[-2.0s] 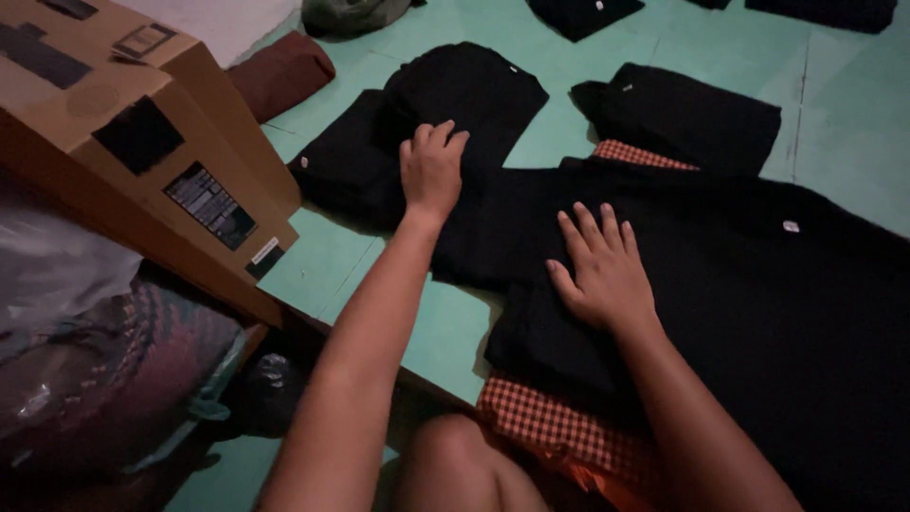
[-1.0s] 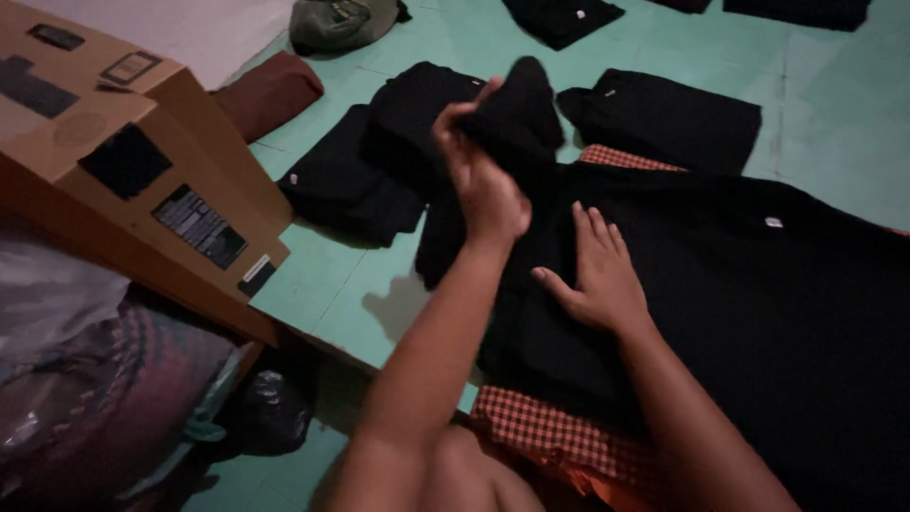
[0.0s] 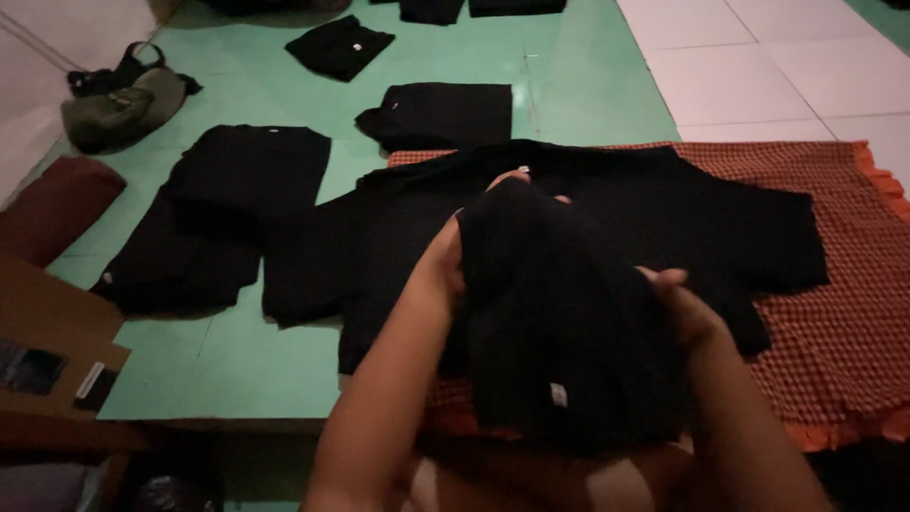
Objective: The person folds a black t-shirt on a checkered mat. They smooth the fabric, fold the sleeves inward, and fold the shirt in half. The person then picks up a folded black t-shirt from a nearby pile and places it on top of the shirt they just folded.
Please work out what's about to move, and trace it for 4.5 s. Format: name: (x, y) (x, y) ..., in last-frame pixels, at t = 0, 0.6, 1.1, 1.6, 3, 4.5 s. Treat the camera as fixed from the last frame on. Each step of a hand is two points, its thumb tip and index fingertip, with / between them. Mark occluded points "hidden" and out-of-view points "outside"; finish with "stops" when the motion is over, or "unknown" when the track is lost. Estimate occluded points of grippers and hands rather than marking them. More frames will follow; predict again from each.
black t-shirt: (566, 320) (562, 317) (535, 304) (543, 309) (547, 331) (561, 335)
left hand: (492, 200)/(496, 197) (516, 284)/(500, 241) (474, 327)/(499, 319) (518, 298)/(494, 259) (501, 281)/(491, 264) (510, 328)/(508, 308)
right hand: (673, 264)/(604, 267) (591, 271)/(591, 256) (622, 331)/(581, 311) (578, 313)/(605, 256) (591, 269)/(589, 241) (599, 310)/(594, 275)

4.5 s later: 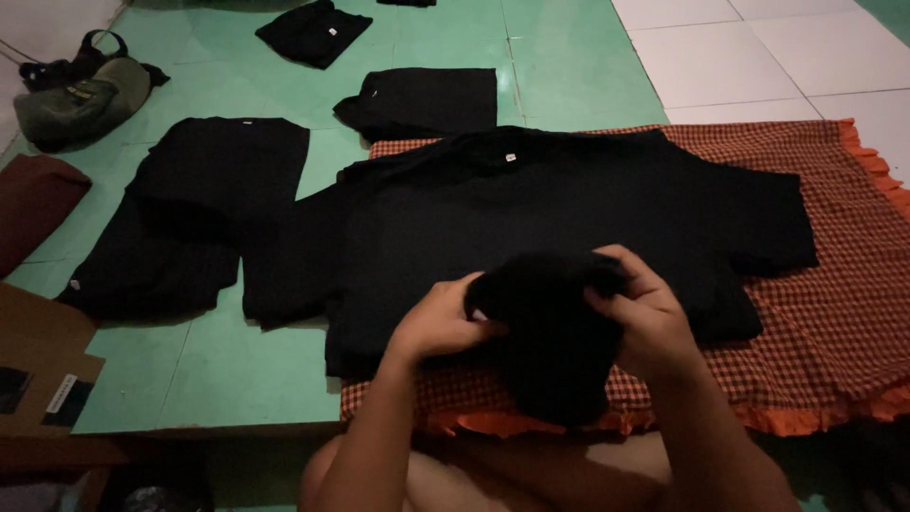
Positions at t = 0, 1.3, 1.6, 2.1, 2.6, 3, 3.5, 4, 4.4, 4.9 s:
black t-shirt: (552, 330) (530, 333) (525, 307) stops
left hand: (499, 324)/(496, 304) (484, 287)/(470, 235) (453, 221)/(459, 206) (478, 235)/(453, 190) (468, 212)/(452, 191) (470, 218)/(458, 192) (466, 216)/(456, 190) (466, 210)/(453, 185) (473, 207)/(453, 192) (480, 210)/(456, 192)
right hand: (589, 302)/(583, 267) (572, 243)/(569, 240) (585, 174)/(583, 167) (553, 231)/(559, 201) (578, 178)/(578, 163) (586, 185)/(579, 196) (581, 189)/(573, 199) (571, 193)/(570, 188) (552, 192)/(566, 187) (542, 211)/(565, 201)

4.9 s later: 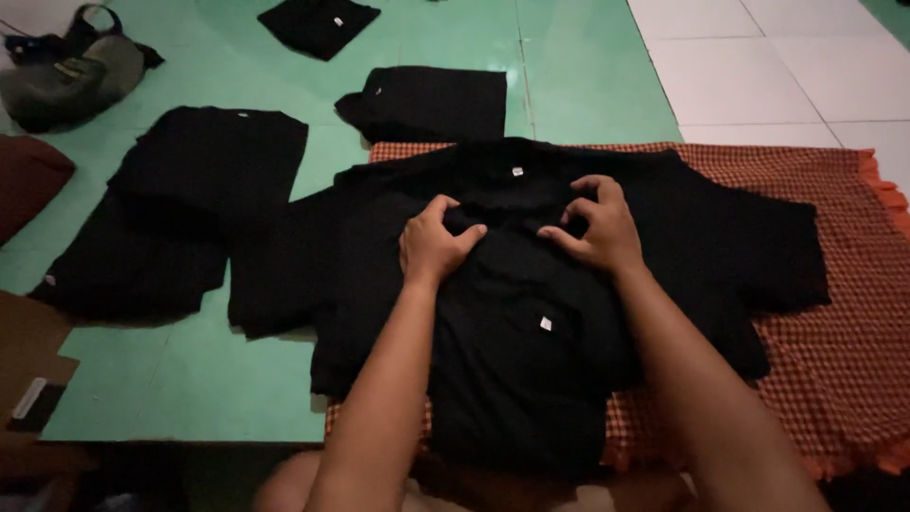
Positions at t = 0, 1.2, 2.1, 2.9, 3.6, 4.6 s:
black t-shirt: (519, 336) (524, 279) (512, 296) (517, 274) (523, 294) (525, 299)
left hand: (481, 227)/(458, 206) (397, 190)/(383, 176) (387, 211)/(363, 198) (448, 225)/(411, 211) (502, 463)/(512, 432) (487, 498)/(533, 458)
right hand: (547, 231)/(571, 222) (696, 154)/(694, 140) (613, 192)/(652, 177) (629, 213)/(634, 187) (639, 396)/(606, 386) (575, 473)/(562, 457)

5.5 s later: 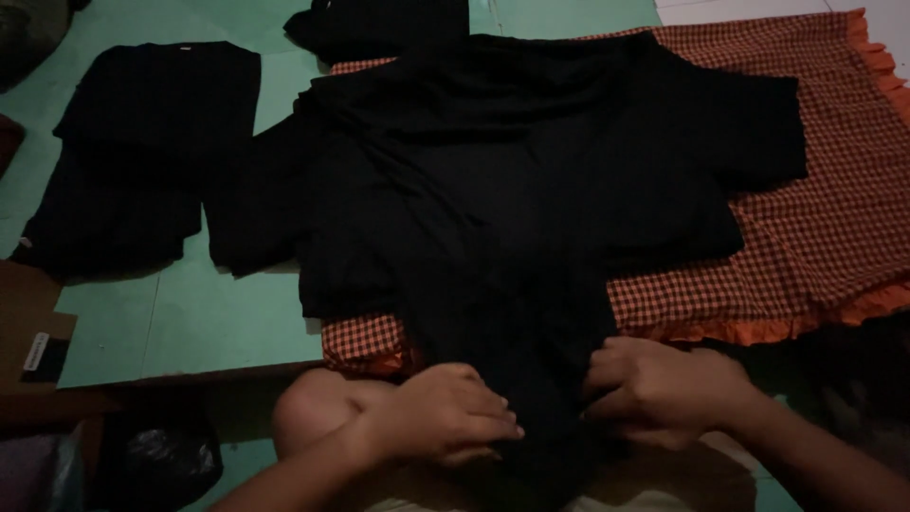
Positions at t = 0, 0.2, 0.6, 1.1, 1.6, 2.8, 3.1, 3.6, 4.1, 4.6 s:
black t-shirt: (498, 235) (500, 240) (496, 239) (503, 239) (502, 236) (518, 214) (520, 215) (522, 218) (500, 211) (525, 222)
left hand: (502, 452)/(522, 432) (487, 470)/(521, 443) (483, 275)/(449, 255) (438, 266)/(428, 251) (368, 245)/(356, 261) (519, 79)/(516, 42) (507, 46)/(504, 46) (494, 58)/(484, 26) (623, 238)/(592, 219) (714, 311)/(683, 294)
right hand: (605, 436)/(588, 427) (612, 425)/(612, 414) (532, 312)/(540, 309) (596, 191)/(591, 168) (668, 143)/(698, 127) (671, 50)/outside (660, 71)/(674, 7) (665, 90)/(668, 27) (668, 115)/(693, 116) (699, 119)/(721, 112)

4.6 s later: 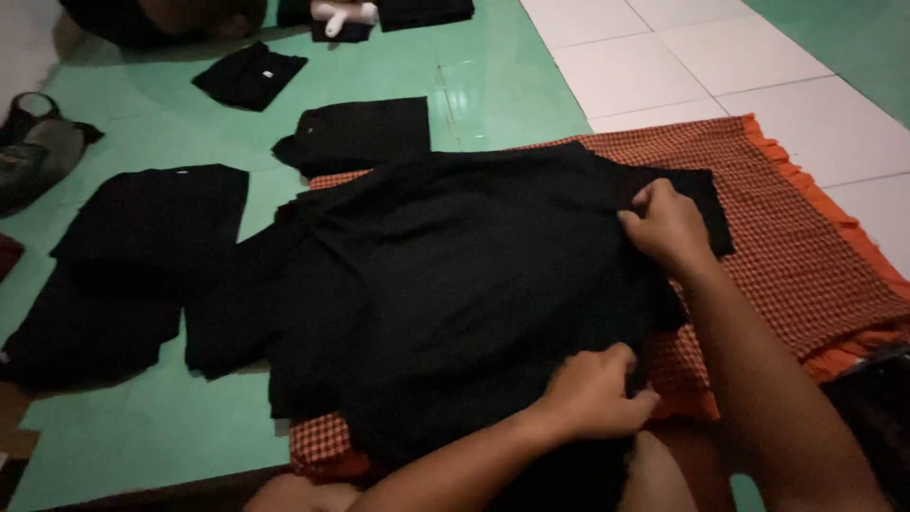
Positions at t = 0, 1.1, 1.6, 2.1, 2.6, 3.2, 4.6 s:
black t-shirt: (481, 313) (456, 321) (446, 328) (448, 327) (451, 326) (453, 327) (484, 314)
left hand: (654, 392)/(630, 375) (337, 353)/(329, 352) (293, 399)/(282, 387) (299, 395)/(285, 392) (301, 399)/(279, 405) (374, 306)/(345, 256) (295, 201)/(278, 195)
right hand: (623, 214)/(641, 207) (318, 209)/(278, 198) (309, 205)/(301, 190) (302, 254)/(295, 216) (294, 262)/(278, 219) (455, 217)/(447, 165) (585, 170)/(573, 147)

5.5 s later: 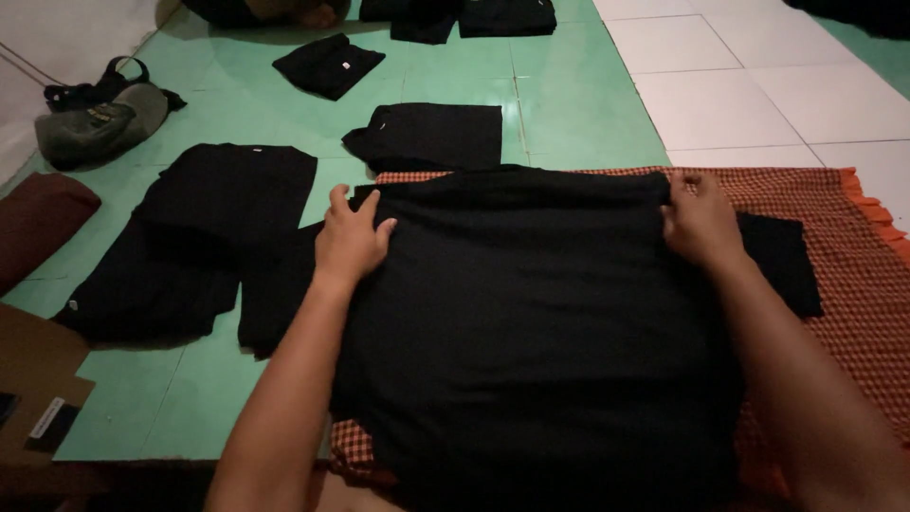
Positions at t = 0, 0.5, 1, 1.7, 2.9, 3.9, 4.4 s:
black t-shirt: (533, 348) (530, 355) (533, 360) (532, 385) (538, 363) (546, 367) (549, 370)
left hand: (394, 222)/(373, 196) (495, 288)/(466, 218) (502, 308)/(462, 242) (501, 502)/(515, 456) outside outside outside
right hand: (663, 207)/(673, 173) (551, 264)/(560, 198) (526, 297)/(537, 229) (584, 417)/(589, 351) outside outside (784, 486)/(767, 465)

